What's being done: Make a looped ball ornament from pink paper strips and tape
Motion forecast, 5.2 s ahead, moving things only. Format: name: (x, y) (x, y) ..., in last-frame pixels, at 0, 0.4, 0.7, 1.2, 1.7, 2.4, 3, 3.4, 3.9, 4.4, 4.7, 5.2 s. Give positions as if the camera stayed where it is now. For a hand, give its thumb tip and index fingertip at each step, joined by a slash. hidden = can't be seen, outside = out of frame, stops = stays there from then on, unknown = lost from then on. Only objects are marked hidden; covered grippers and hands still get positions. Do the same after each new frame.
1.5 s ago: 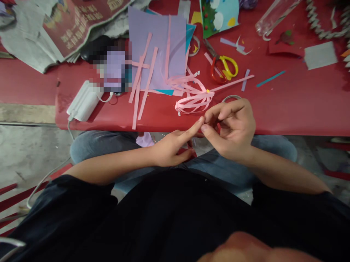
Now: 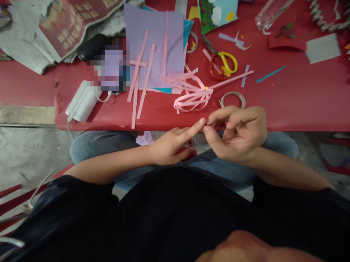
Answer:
small piece of white tape: hidden hidden hidden hidden hidden (202, 117) (204, 118) (204, 120) (210, 118) hidden hidden hidden
left hand: (192, 149)/(203, 120) (188, 142)/(202, 121) (188, 141)/(203, 123) (188, 140)/(204, 123) (189, 144)/(204, 123) (193, 154)/(199, 113) (192, 151)/(201, 116) (194, 155)/(202, 115) (194, 156)/(198, 107) (179, 123)/(183, 106) (183, 128)/(190, 113) (187, 143)/(197, 122)
right hand: (201, 134)/(227, 130) (201, 132)/(225, 129) (203, 132)/(222, 127) (206, 129)/(221, 124) (206, 128)/(228, 121) (207, 121)/(220, 116) (204, 124)/(206, 125) (203, 122)/(206, 126) (207, 121)/(211, 125) (203, 130)/(196, 132) (199, 122)/(195, 121) (199, 126)/(196, 125)

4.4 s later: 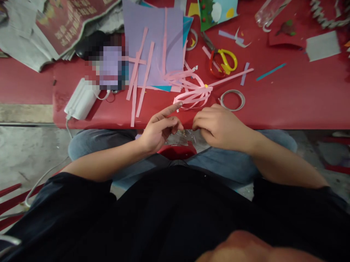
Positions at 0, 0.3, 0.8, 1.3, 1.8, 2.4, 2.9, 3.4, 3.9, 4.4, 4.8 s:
pink paper strip ball ornament on a stick: (193, 92) (193, 92) (193, 92) (193, 92) (193, 92) (193, 92) (220, 93) (241, 92) (243, 94) (239, 92) (231, 88)
left hand: (178, 120)/(183, 103) (182, 125)/(189, 111) (186, 140)/(196, 119) (187, 136)/(197, 124) (177, 119)/(184, 109) (166, 108)/(185, 100) (195, 122)/(208, 107) (216, 130)/(233, 108) (216, 124)/(227, 107) (217, 132)/(228, 112) (215, 135)/(230, 106)
right hand: (203, 127)/(195, 130) (198, 120)/(194, 118) (198, 123)/(196, 123) (198, 127)/(198, 130) (195, 127)/(195, 128) (200, 108)/(199, 108) (224, 116)/(224, 115) unknown

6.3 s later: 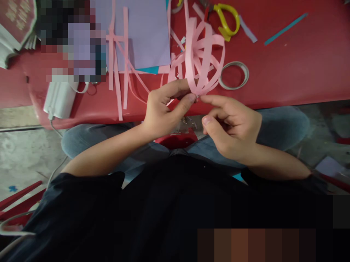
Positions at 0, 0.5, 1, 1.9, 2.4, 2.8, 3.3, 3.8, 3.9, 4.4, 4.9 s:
pink paper strip ball ornament on a stick: (201, 60) (205, 62) (202, 68) (183, 60) (216, 28) outside (225, 9) (182, 77) (180, 83) (185, 90) (184, 96)
left hand: (195, 97)/(203, 87) (196, 103)/(207, 89) (194, 104)/(203, 95) (166, 122)/(166, 81) (142, 114)/(119, 52) (187, 112)/(182, 92) (169, 117)/(167, 105) (101, 106)/(112, 95) (101, 108)/(105, 91) (119, 131)/(112, 107) (119, 122)/(115, 103)
right hand: (202, 120)/(200, 99) (200, 125)/(196, 102) (193, 125)/(192, 107) (208, 76)/(219, 25) unknown

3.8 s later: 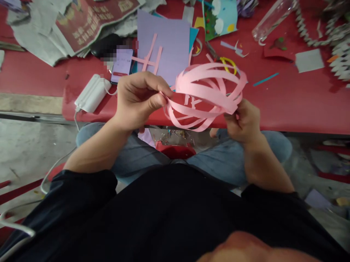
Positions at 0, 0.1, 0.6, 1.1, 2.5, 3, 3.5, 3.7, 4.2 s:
pink paper strip ball ornament on a stick: (205, 93) (203, 97) (206, 102) (205, 105) (205, 107) (209, 113) (211, 108) (210, 103) (209, 102)
left hand: (165, 99)/(169, 94) (163, 100)/(167, 91) (168, 116)/(165, 102) (168, 111)/(166, 100) (172, 117)/(164, 98) (176, 130)/(171, 105) unknown
right hand: (222, 113)/(224, 110) (223, 115)/(225, 111) (228, 116)/(227, 112) (229, 115)/(229, 113) (228, 114)/(230, 113) (235, 117)/(235, 110) (240, 112)/(243, 104) (242, 108)/(247, 101) (251, 107)/(252, 106)

